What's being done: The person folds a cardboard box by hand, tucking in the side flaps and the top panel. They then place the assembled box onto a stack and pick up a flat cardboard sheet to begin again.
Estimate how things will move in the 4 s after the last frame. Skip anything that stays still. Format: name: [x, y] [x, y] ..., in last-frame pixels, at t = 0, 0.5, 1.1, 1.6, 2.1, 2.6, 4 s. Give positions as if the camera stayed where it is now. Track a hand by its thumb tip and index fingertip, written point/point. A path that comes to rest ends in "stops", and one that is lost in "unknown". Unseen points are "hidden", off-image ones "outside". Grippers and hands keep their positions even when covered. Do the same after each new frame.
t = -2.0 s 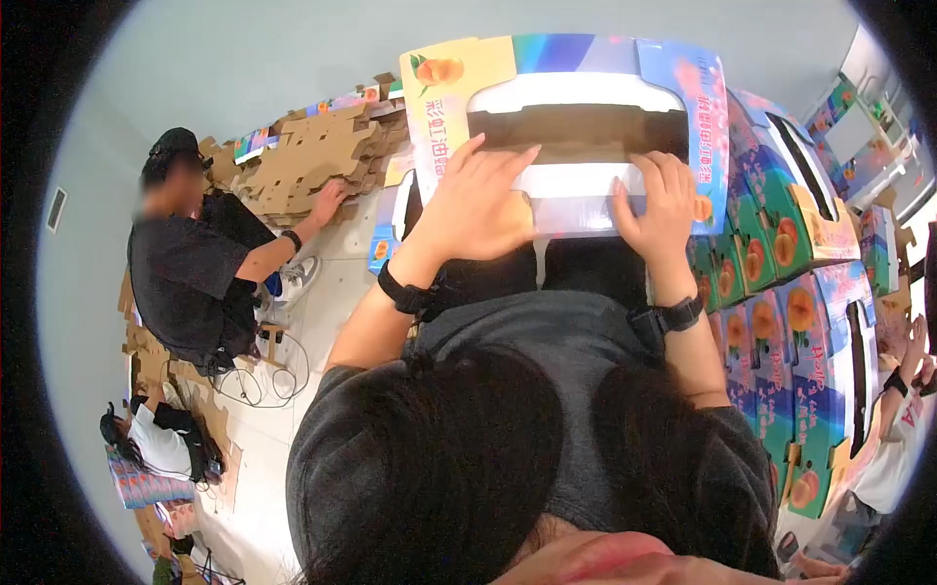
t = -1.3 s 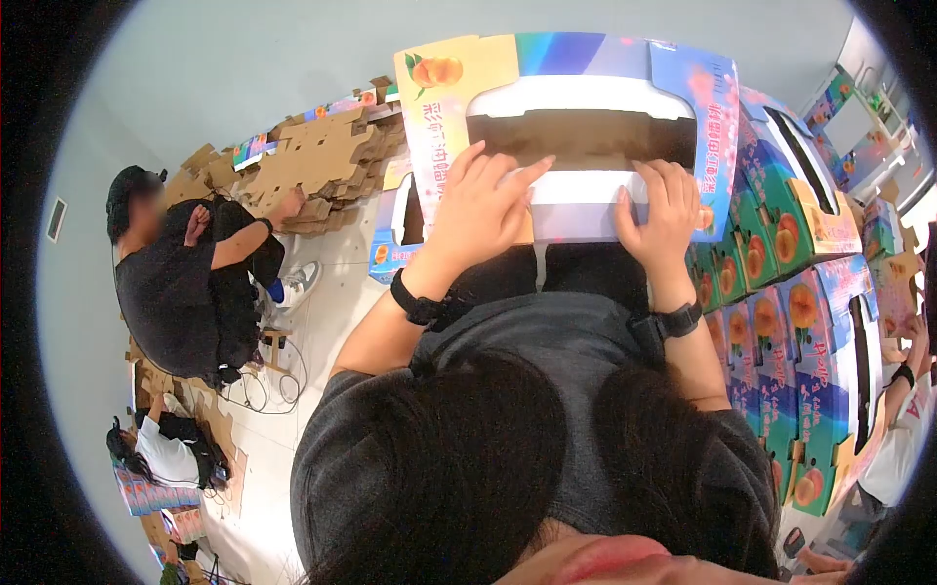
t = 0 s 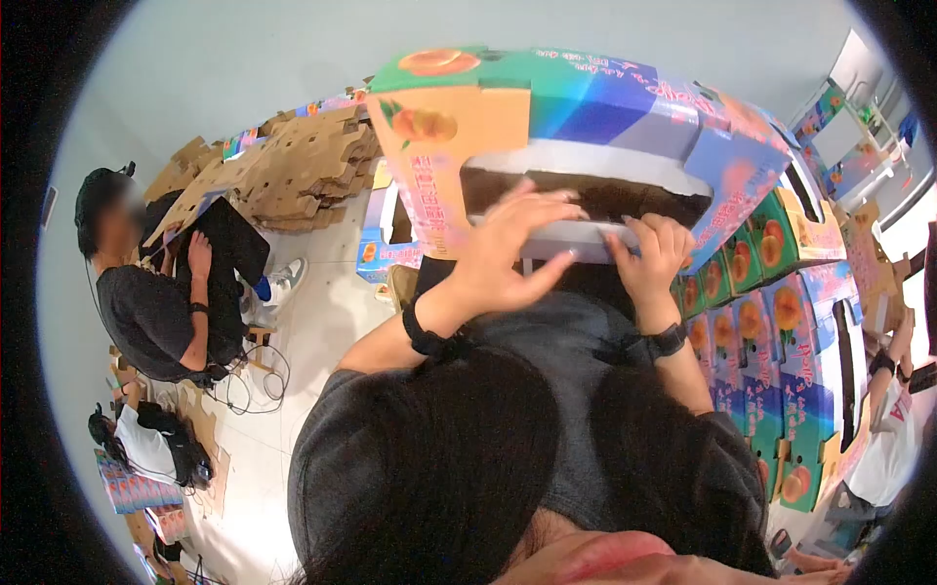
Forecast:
colorful peach-print cardboard box: [581, 158] [583, 161] [593, 175] [587, 180] [583, 185] [585, 189] [596, 182]
left hand: [566, 255]/[567, 207] [501, 158]/[566, 167] [488, 203]/[520, 155] [485, 191]/[549, 168] [474, 217]/[511, 170] [484, 223]/[514, 162] [476, 129]/[535, 114]
right hand: [604, 232]/[626, 219] [616, 237]/[632, 231] [714, 245]/[763, 213] [696, 249]/[748, 229] [700, 257]/[747, 243] [698, 263]/[750, 252] [693, 239]/[711, 192]

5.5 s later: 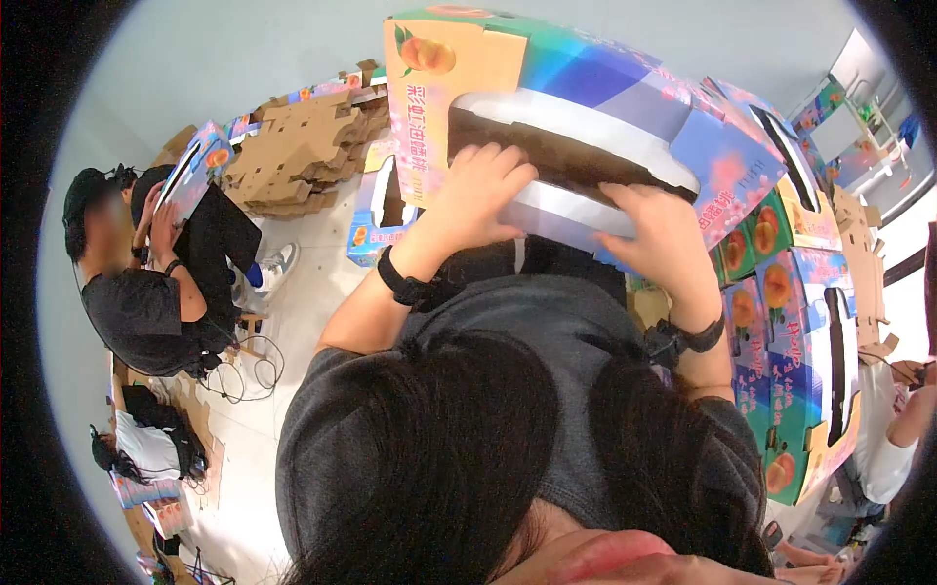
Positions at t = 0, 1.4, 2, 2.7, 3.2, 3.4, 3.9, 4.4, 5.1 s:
colorful peach-print cardboard box: [571, 139] [579, 119] [582, 126] [737, 69] [746, 131] [758, 136] [767, 147] [689, 93] [554, 119]
left hand: [515, 230]/[532, 176] [558, 148]/[533, 137] [515, 175]/[520, 139] [275, 194]/[295, 179] [290, 193]/[306, 183] [294, 192]/[309, 182] [300, 189]/[316, 180] [353, 176]/[364, 166] [468, 201]/[414, 114]
right hand: [601, 236]/[609, 198] [592, 228]/[607, 144] [596, 244]/[589, 187] [732, 116]/[746, 75] [736, 163]/[756, 129] [744, 166]/[766, 137] [750, 167]/[771, 142] [705, 128]/[713, 72] [692, 161]/[658, 106]

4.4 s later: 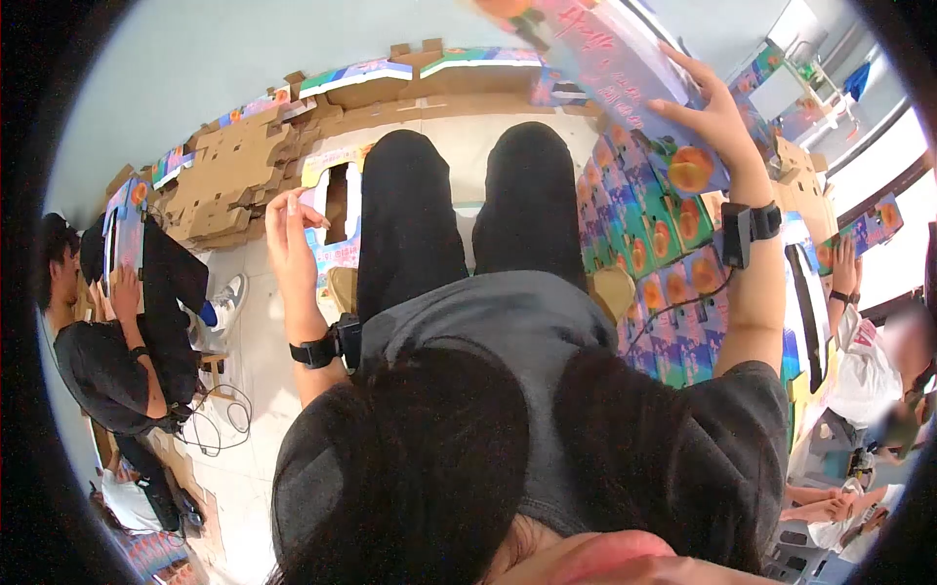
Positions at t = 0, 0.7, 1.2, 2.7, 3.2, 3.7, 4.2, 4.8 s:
colorful peach-print cardboard box: [637, 73] [503, 114] [560, 135] [709, 126] stops
colorful peach-print cardboard box: [126, 234] [126, 234] [126, 234] [126, 234] [327, 182] [329, 183] [321, 149] [423, 28]
left hand: [291, 200]/[302, 187] [417, 213]/[348, 126] [501, 258]/[416, 163] [301, 207]/[283, 191] [347, 227]/[323, 199] [363, 236]/[319, 195] [347, 179]/[307, 164] [413, 141]/[375, 100]
right hand: [654, 107]/[660, 50] [643, 141]/[607, 89] [669, 95]/[604, 91] [693, 141]/[705, 105] [476, 182]/[495, 178] [480, 211]/[505, 211] [518, 214]/[536, 222] [565, 203]/[574, 203]

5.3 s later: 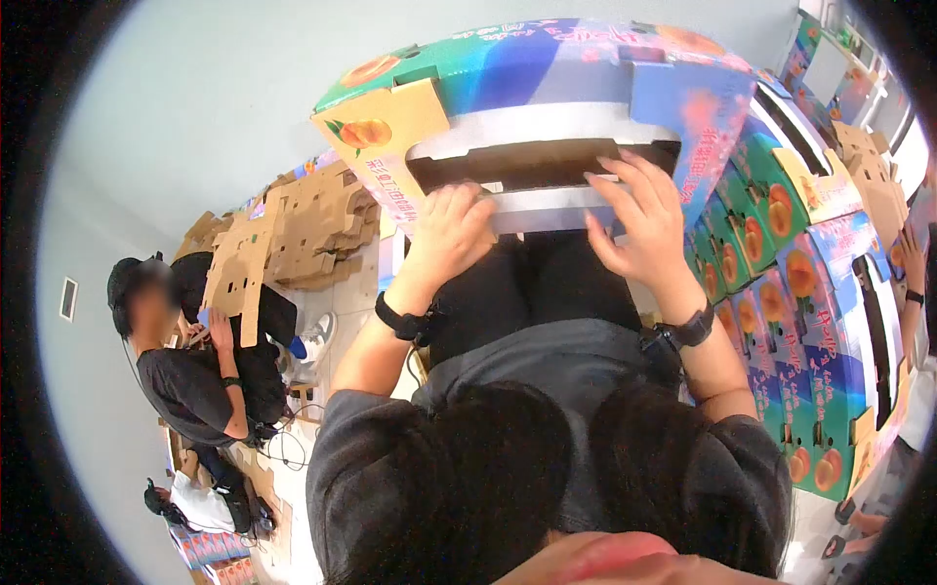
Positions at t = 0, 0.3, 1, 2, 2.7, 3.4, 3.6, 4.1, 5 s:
colorful peach-print cardboard box: [534, 132] [540, 141] [503, 163] [496, 175] [498, 174] [488, 224] [481, 234] [493, 244] [507, 247]
left hand: [486, 237]/[490, 200] [499, 245]/[510, 197] [502, 268]/[481, 198] [476, 206]/[463, 201] [472, 203]/[460, 211] [480, 278]/[468, 265] [487, 311]/[472, 283] [406, 294]/[491, 256] [382, 305]/[427, 227]
right hand: [598, 212]/[597, 177] [600, 237]/[581, 181] [608, 248]/[549, 168] [533, 202]/[539, 173] [535, 211]/[553, 193] [624, 130]/[633, 105] [633, 168]/[650, 147] [654, 211]/[675, 191] [667, 249]/[687, 225]

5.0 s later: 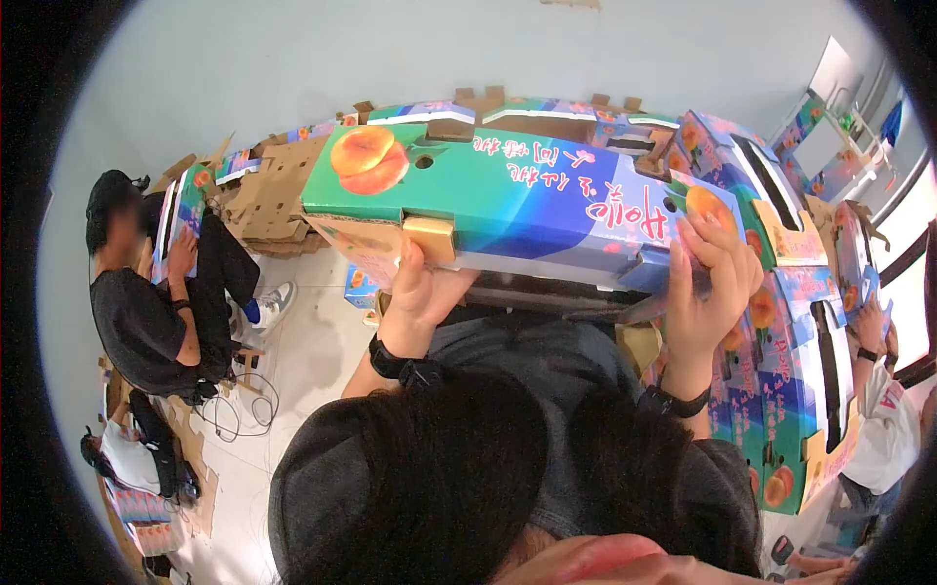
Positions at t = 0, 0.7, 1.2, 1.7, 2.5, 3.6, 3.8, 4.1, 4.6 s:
colorful peach-print cardboard box: [527, 219] [527, 210] [527, 215] [506, 243] [484, 185] [555, 190] [557, 199] [550, 191] [577, 171]
left hand: [398, 247]/[450, 190] [396, 205]/[464, 179] [289, 386]/[234, 225] [344, 291]/[334, 183] [275, 272]/[293, 239] [383, 291]/[417, 246] [396, 319]/[421, 274] [385, 293]/[430, 250] [468, 322]/[458, 206]
right hand: [665, 244]/[684, 227] [639, 231]/[686, 201] [660, 262]/[705, 230] [626, 285]/[694, 225] [584, 256]/[578, 211] [675, 324]/[675, 259] [696, 331]/[700, 278] [702, 283]/[688, 244] [716, 157]/[694, 125]

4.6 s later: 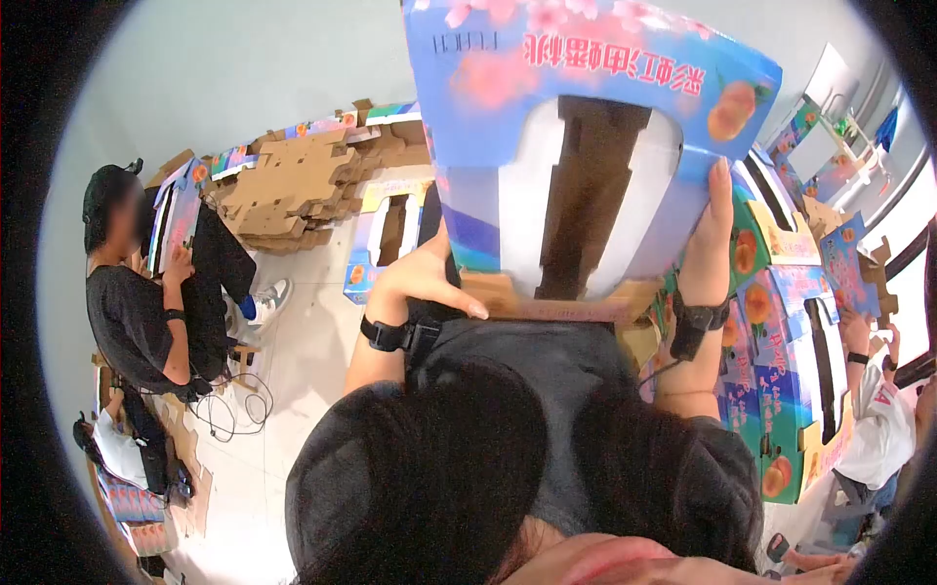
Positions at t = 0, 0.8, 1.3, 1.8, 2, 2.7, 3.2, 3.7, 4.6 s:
colorful peach-print cardboard box: [586, 168] [552, 171] [598, 179] [630, 200] [628, 197] [645, 222] [626, 206] [592, 200] [486, 167]
left hand: [476, 314]/[466, 201] [507, 270]/[509, 247] [531, 282]/[515, 225] [565, 327]/[525, 230] [557, 330]/[522, 231] [512, 314]/[497, 215] [501, 142]/[503, 115] [486, 149]/[484, 124] [382, 169]/[396, 154]
right hand: [717, 157]/[696, 128] [657, 243]/[662, 189] [665, 260]/[660, 230] [675, 275]/[651, 249] [681, 270]/[658, 246] [772, 235]/[749, 205] [753, 212]/[725, 187] [703, 178]/[730, 155] [495, 295]/[513, 200]

